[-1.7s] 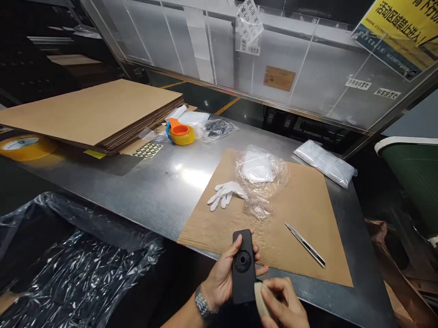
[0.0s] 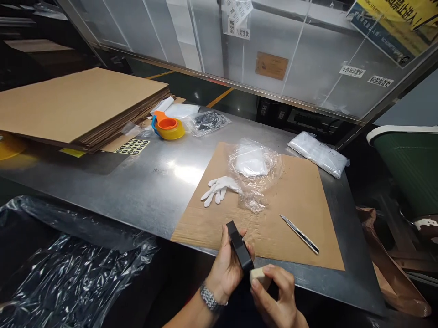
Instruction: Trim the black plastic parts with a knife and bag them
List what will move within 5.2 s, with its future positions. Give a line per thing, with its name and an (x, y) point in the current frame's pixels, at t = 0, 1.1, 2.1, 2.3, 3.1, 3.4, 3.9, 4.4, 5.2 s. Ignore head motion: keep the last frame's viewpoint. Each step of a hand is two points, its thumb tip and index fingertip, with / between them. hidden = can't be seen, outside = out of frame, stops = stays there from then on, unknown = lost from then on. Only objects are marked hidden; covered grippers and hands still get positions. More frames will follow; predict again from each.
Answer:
black plastic housing: (240, 247) (233, 234) (226, 236) (226, 236) (222, 235) (214, 238) (212, 241) (214, 241) (230, 241)
beige wedge-shaped block: (259, 277) (274, 220) stops
utility knife: (300, 235) (267, 276) (245, 289) (244, 289) (244, 289) (244, 283) (241, 288) (242, 287) (242, 281)
left hand: (232, 224)/(243, 229) (218, 219)/(241, 222) (209, 223)/(236, 226) (209, 223)/(235, 225) (203, 229)/(232, 228) (191, 238)/(218, 223) (187, 241)/(197, 217) (192, 241)/(212, 222) (214, 229)/(237, 235)
right hand: (261, 286)/(252, 281) (267, 271)/(265, 284) (240, 282)/(249, 306) (237, 281)/(247, 307) (239, 281)/(240, 303) (249, 285)/(244, 269) (247, 288)/(240, 273) (251, 290)/(240, 274) (240, 279)/(232, 269)

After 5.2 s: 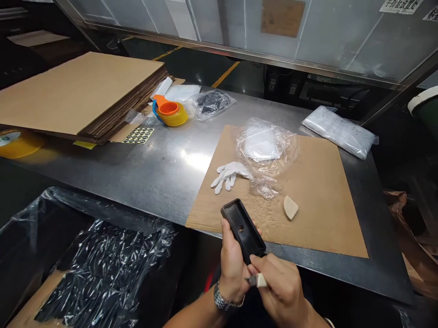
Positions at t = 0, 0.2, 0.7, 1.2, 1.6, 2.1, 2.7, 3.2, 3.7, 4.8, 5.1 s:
black plastic housing: (244, 231) (244, 230) (245, 231) (249, 234) (245, 233) (245, 234) (247, 237) (249, 237) (251, 236) stops
utility knife: (260, 281) (258, 292) (266, 283) (289, 260) (287, 273) (286, 275) (287, 276) (288, 278) (291, 274) (286, 296) (294, 285)
left hand: (226, 218)/(251, 224) (229, 216)/(249, 220) (228, 217)/(251, 224) (234, 217)/(256, 223) (230, 216)/(253, 221) (228, 218)/(255, 223) (232, 219)/(257, 224) (233, 220)/(256, 224) (238, 215)/(259, 226) stops
right hand: (257, 272)/(248, 261) (256, 273)/(249, 269) (259, 268)/(251, 265) (275, 254)/(281, 268) (286, 272)/(278, 267) (282, 277)/(277, 263) (284, 276)/(278, 264) (285, 277)/(278, 264) (287, 272)/(285, 277) (275, 265)/(274, 296) (284, 257)/(276, 271)

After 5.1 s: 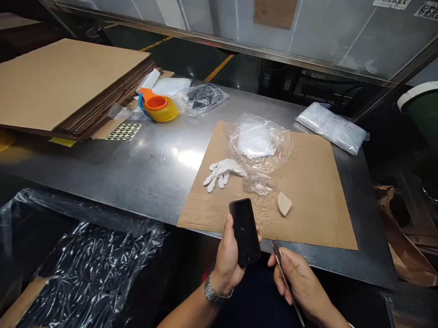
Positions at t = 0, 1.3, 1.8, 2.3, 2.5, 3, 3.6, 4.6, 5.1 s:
black plastic housing: (245, 232) (264, 246) (264, 257) (263, 265) (259, 261) (258, 261) (255, 237) (256, 207) (254, 208)
utility knife: (287, 281) (314, 211) (315, 217) stops
left hand: (232, 213)/(254, 221) (258, 228)/(278, 245) (268, 237)/(278, 241) (263, 242)/(281, 272) (258, 239)/(275, 261) (255, 239)/(269, 247) (249, 218)/(263, 228) (253, 181)/(256, 171) (257, 155)/(258, 147)
right hand: (277, 253)/(269, 267) (310, 208)/(308, 205) (257, 270)/(258, 239) (280, 226)/(271, 225) (283, 233)/(278, 217) (274, 240)/(270, 222) (282, 197)/(276, 201) (256, 144)/(257, 140) (263, 146)/(263, 144)

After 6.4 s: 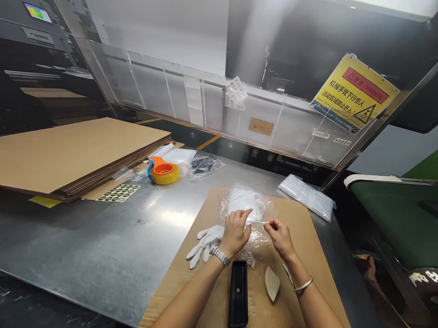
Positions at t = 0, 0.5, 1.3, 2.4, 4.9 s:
black plastic housing: (239, 292) (239, 292) (242, 296) (253, 319) hidden
black plastic housing: hidden hidden hidden outside (356, 224)
small clear plastic bag: (257, 228) (250, 247) (235, 257) (249, 303) hidden
left hand: (250, 225)/(252, 215) (243, 245)/(239, 259) (220, 266)/(226, 259) outside/(260, 324) unknown
right hand: (264, 222)/(264, 226) (260, 239)/(262, 246) (246, 307)/(247, 313) outside/(265, 316) (362, 241)/(361, 226)

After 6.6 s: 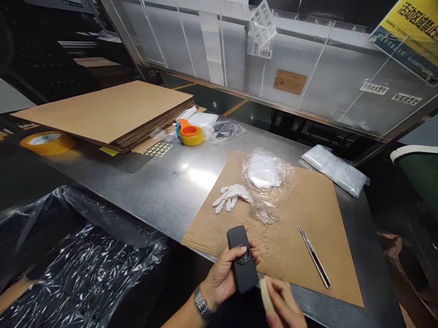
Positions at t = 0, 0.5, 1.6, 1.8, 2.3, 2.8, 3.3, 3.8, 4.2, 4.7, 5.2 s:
black plastic housing: (242, 259) (249, 297) (246, 275) (245, 261) (251, 282) (252, 292) (252, 301) (235, 259) (227, 252) (224, 253) (223, 253)
beige wedge-shaped block: (267, 294) (264, 250) (254, 310) (276, 274) (286, 239) stops
utility knife: (314, 257) (314, 257) (314, 257) (314, 257) (314, 257) (314, 257) (314, 257) (315, 254) (251, 322) (243, 320) (243, 322)
left hand: (246, 249)/(253, 232) (253, 252)/(270, 284) (241, 242)/(251, 248) (242, 241)/(246, 243) (258, 277)/(262, 259) (263, 296)/(267, 279) (259, 283)/(268, 279) (229, 237)/(247, 246) (214, 233)/(234, 229) (209, 234)/(219, 220) (208, 236)/(217, 221)
right hand: (275, 304)/(270, 277) (266, 271)/(258, 251) (259, 323)/(249, 320) (277, 285)/(269, 276) (271, 267)/(266, 255) (266, 283)/(267, 278) (270, 272)/(271, 275) (309, 245)/(311, 250) (243, 310)/outside (231, 311)/outside (230, 315)/outside

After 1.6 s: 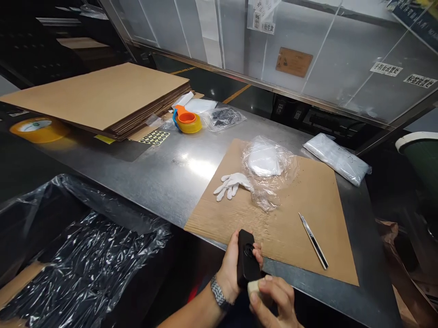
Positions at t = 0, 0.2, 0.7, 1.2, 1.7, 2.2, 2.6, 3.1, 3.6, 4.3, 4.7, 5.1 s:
black plastic housing: (248, 258) (247, 245) (253, 264) (255, 273) (255, 281) (237, 243) (229, 237) (226, 237) (225, 238) (217, 239) (208, 244) (205, 246)
beige wedge-shaped block: (256, 289) (277, 257) (287, 226) stops
utility knife: (313, 241) (313, 241) (313, 241) (313, 241) (313, 241) (315, 239) (254, 299) (246, 297) (246, 299) (251, 292) (242, 298) (241, 300)
left hand: (242, 228)/(253, 234) (244, 227)/(248, 228) (260, 259)/(264, 244) (265, 276)/(269, 261) (262, 265)/(270, 261) (231, 223)/(249, 232) (216, 219)/(235, 215) (211, 220)/(221, 207) (210, 222)/(219, 208) (196, 229)/(205, 210) (186, 239)/(183, 218) (179, 247)/(177, 221)
right hand: (261, 300)/(251, 298) (278, 267)/(271, 259) (273, 251)/(269, 239) (268, 265)/(269, 261) (272, 255)/(273, 258) (310, 231)/(312, 236) (246, 289)/(246, 309) (235, 289)/(237, 312) (234, 293)/(243, 317) (241, 289)/(237, 299) (248, 291)/(235, 268) (251, 293)/(236, 273)

